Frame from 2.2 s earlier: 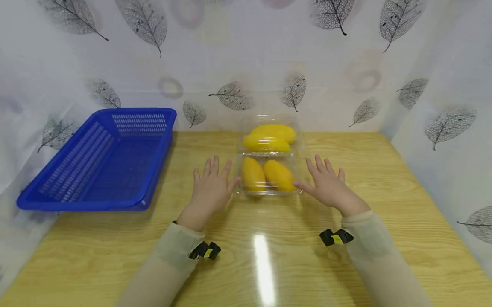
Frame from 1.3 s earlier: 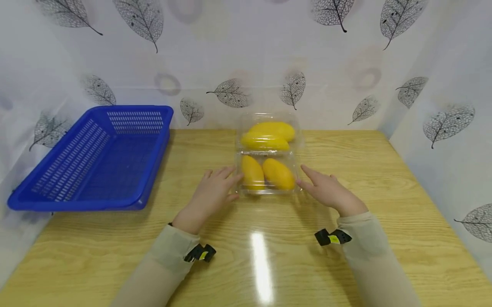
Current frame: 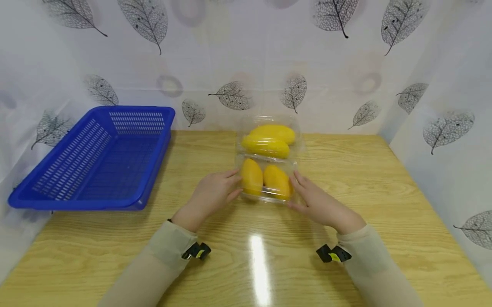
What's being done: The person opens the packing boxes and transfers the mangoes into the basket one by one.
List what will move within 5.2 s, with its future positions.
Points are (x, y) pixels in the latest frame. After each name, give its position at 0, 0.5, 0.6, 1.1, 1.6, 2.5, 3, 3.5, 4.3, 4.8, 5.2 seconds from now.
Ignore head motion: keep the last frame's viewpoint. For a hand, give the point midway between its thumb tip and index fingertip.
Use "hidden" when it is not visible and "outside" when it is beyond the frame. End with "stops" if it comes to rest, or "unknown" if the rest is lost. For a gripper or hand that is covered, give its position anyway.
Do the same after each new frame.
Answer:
clear plastic clamshell box: (266, 179) (262, 187) (261, 189) (254, 196) (249, 199) (257, 197) (257, 188) (259, 183) stops
yellow mango: (278, 182) (271, 194) (268, 195) (255, 206) (248, 210) (251, 204) (248, 191) (246, 184) (244, 180) stops
yellow mango: (252, 177) (248, 180) (248, 180) (249, 181) (249, 184) (264, 188) (271, 187) (271, 184) (272, 180) stops
left hand: (242, 185) (238, 179) (238, 180) (241, 184) (238, 197) (251, 199) (250, 203) (246, 195) (282, 198) (286, 196) (287, 196)
right hand: (288, 190) (283, 209) (281, 213) (259, 233) (242, 240) (261, 201) (269, 193) (291, 182) (294, 191) (291, 199) (290, 200)

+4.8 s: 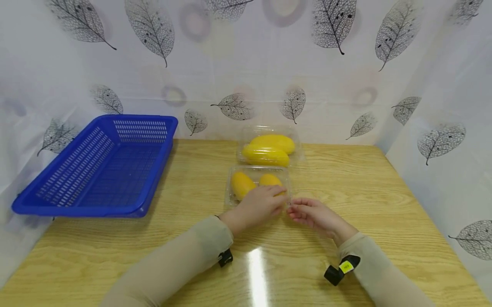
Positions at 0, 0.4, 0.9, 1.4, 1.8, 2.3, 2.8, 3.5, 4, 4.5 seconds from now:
left hand: (286, 203) (287, 203) (288, 195) (286, 193) (286, 195) (242, 201) (236, 211) (236, 207) (236, 208) (231, 200)
right hand: (290, 207) (290, 207) (291, 198) (292, 196) (291, 199) (300, 199) (284, 196) (284, 199) stops

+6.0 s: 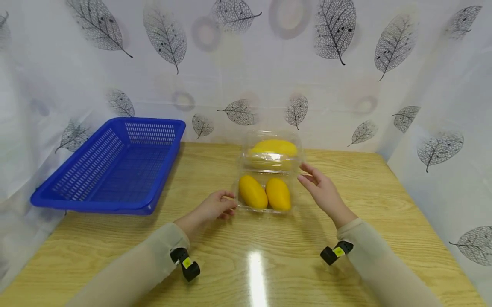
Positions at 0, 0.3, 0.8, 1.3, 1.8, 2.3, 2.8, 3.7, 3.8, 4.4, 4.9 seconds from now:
left hand: (235, 200) (235, 187) (237, 187) (240, 188) (251, 189) (256, 195) (257, 198) (257, 195) (257, 194) (255, 188) (256, 192)
right hand: (299, 171) (293, 176) (293, 184) (293, 185) (293, 186) (293, 187) (293, 186) (293, 185) stops

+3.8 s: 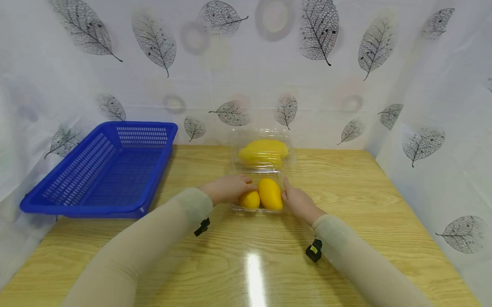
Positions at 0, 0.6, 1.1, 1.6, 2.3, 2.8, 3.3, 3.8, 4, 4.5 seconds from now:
yellow mango: (248, 195) (247, 194) (247, 193) (245, 193) (243, 186) (239, 179) (211, 154) (178, 139) (166, 134) (141, 131)
left hand: (249, 193) (247, 187) (248, 191) (246, 191) (242, 186) (236, 178) (208, 154) (176, 140) (163, 134) (138, 132)

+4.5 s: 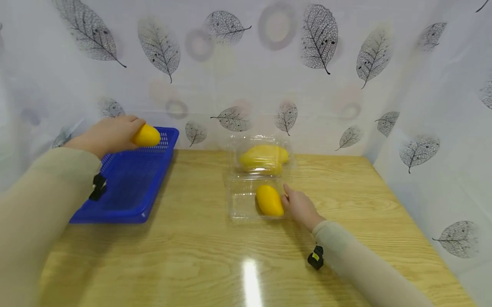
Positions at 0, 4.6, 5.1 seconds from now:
yellow mango: (145, 136) hidden (159, 150)
blue plastic basket: (108, 176) (108, 176) (123, 174)

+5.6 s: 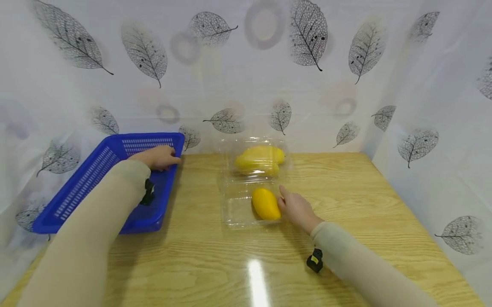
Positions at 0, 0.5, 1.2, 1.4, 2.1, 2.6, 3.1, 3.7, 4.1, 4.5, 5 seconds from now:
yellow mango: (266, 204) (266, 204) (266, 204) (266, 204) (266, 207) (266, 207) (264, 207) (266, 206) (264, 204) (257, 196) (232, 180)
left hand: (178, 159) (180, 161) (240, 180) (256, 192) (269, 210) (270, 204) (269, 203) (268, 203) (264, 202) (255, 194) (229, 182)

